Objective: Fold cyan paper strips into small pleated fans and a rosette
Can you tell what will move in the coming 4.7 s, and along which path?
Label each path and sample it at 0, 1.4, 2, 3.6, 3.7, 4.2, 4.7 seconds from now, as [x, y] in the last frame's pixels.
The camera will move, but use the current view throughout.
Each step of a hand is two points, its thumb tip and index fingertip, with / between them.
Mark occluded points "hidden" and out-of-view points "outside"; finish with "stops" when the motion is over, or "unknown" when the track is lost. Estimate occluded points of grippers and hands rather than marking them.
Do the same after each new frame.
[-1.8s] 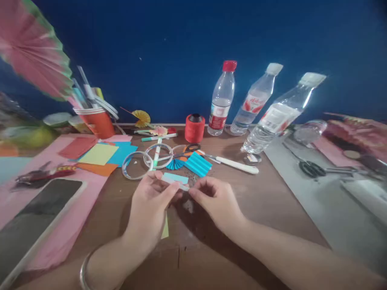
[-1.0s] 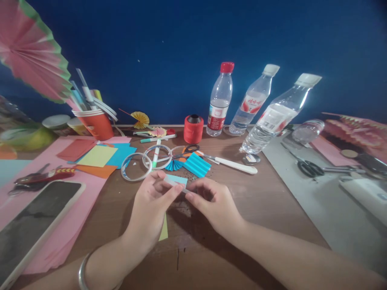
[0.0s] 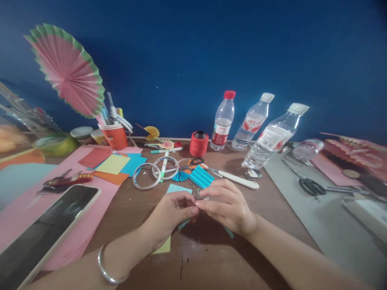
light cyan paper strip: [186, 221] [186, 208] [186, 208] [175, 196] [175, 196] stops
small black-handled scissors: [193, 164] [189, 166] [188, 172] [198, 194] [196, 196] stops
left hand: [202, 210]/[199, 208] [194, 199]/[191, 204] [194, 200]/[190, 205] [180, 188]/[178, 195] [181, 188]/[178, 196] [184, 189]/[180, 195] [184, 189]/[180, 195]
right hand: [207, 208]/[196, 208] [197, 165]/[192, 162] [201, 174]/[199, 173] [203, 209]/[212, 216] [202, 212]/[211, 216] [196, 217]/[212, 220] unknown

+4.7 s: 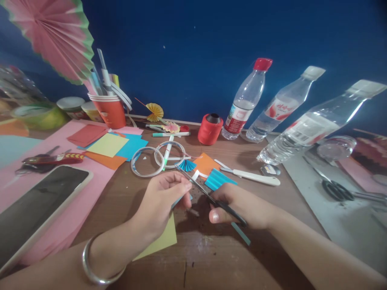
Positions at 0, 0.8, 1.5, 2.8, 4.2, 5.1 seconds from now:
light cyan paper strip: [183, 193] [181, 193] [180, 193] [219, 225] [207, 240] [207, 240]
small black-handled scissors: [210, 199] [211, 198] [216, 190] [247, 154] [346, 211] [346, 211]
thin white tape roll: [147, 162] [147, 162] [147, 162] [147, 162] hidden [201, 178]
left hand: [192, 183]/[187, 190] [191, 183]/[187, 188] [191, 181]/[188, 186] [203, 240]/[216, 251] unknown

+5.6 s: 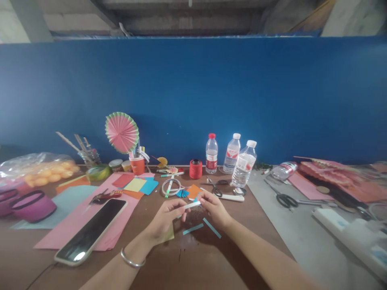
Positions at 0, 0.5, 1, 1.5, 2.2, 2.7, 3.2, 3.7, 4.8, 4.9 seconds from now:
thin white tape roll: [192, 206] [192, 203] [192, 206] [195, 207] [182, 201] [193, 206] [185, 200] [184, 207] [184, 211] [184, 211]
left hand: [186, 208]/[188, 213] [181, 207]/[187, 213] [191, 214]/[187, 218] [188, 211]/[185, 218] [190, 216]/[190, 213] [187, 216]/[187, 229] [182, 212]/[184, 218] [183, 214]/[187, 217] [185, 219]/[186, 225] [185, 219]/[185, 226]
right hand: [199, 200]/[199, 203] [202, 202]/[202, 205] [199, 202]/[195, 201] [203, 197]/[204, 205] [191, 209]/[189, 208] [206, 191]/[206, 193] [203, 197]/[200, 186] [192, 212]/[188, 209] [191, 214]/[192, 222] [191, 215]/[192, 222]

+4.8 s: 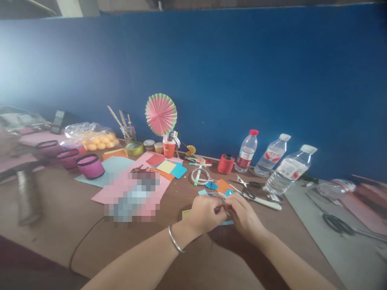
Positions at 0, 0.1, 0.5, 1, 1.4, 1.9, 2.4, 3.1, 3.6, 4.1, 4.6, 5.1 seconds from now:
light cyan paper strip: [246, 226] [246, 226] [246, 226] [246, 226] [246, 226] [246, 226] [234, 198] [225, 196] [224, 190] stops
thin white tape roll: [216, 201] [216, 201] [198, 177] [179, 172] [178, 174] stops
left hand: [220, 209]/[220, 215] [220, 209]/[220, 215] [200, 178]/[199, 188] [191, 175]/[190, 175] [194, 180]/[198, 173] [197, 180]/[202, 178] [233, 201]/[232, 198] [224, 186]/[224, 189] [224, 187]/[224, 186] [226, 189]/[226, 188] stops
right hand: [229, 206]/[229, 214] [229, 207]/[230, 214] [241, 200]/[240, 194] [242, 212]/[230, 198] [243, 213]/[231, 202] [242, 213]/[231, 203] [239, 199]/[240, 186] [235, 185]/[233, 186] [227, 189]/[227, 191] [229, 189]/[229, 191] stops

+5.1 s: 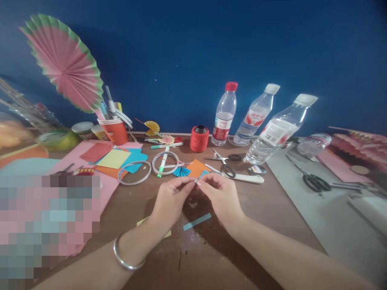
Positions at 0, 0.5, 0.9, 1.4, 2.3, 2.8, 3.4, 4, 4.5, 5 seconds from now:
light cyan paper strip: [195, 183] [196, 183] [188, 188] [187, 189] [188, 189] [187, 190] [187, 189] [189, 186] [187, 179] [188, 179]
left hand: [194, 183]/[197, 180] [195, 184]/[198, 180] [190, 183]/[196, 179] [190, 180]/[193, 180] [188, 179]/[190, 179] [188, 179]/[190, 180] [188, 179]/[190, 179] [192, 182]/[192, 186] [184, 175]/[184, 177] [184, 176]/[184, 179]

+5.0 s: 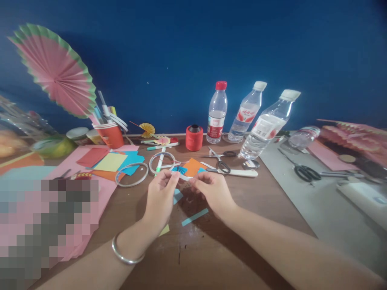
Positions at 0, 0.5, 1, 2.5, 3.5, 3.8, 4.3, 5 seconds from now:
light cyan paper strip: [183, 177] [180, 175] [179, 175] [178, 177] [183, 173] [182, 191] [180, 192] [180, 193]
left hand: [179, 174]/[180, 178] [183, 176]/[174, 170] [180, 174]/[171, 172] [185, 177]/[174, 176] [162, 167]/[167, 164] [180, 174]/[187, 182] [191, 182]/[186, 185] [189, 182]/[187, 186]
right hand: [192, 179]/[192, 186] [191, 179]/[191, 182] [191, 181]/[194, 185] [188, 183]/[191, 187] [195, 178]/[194, 182] [204, 185]/[195, 189] [219, 159]/[217, 147] [226, 165]/[231, 168]

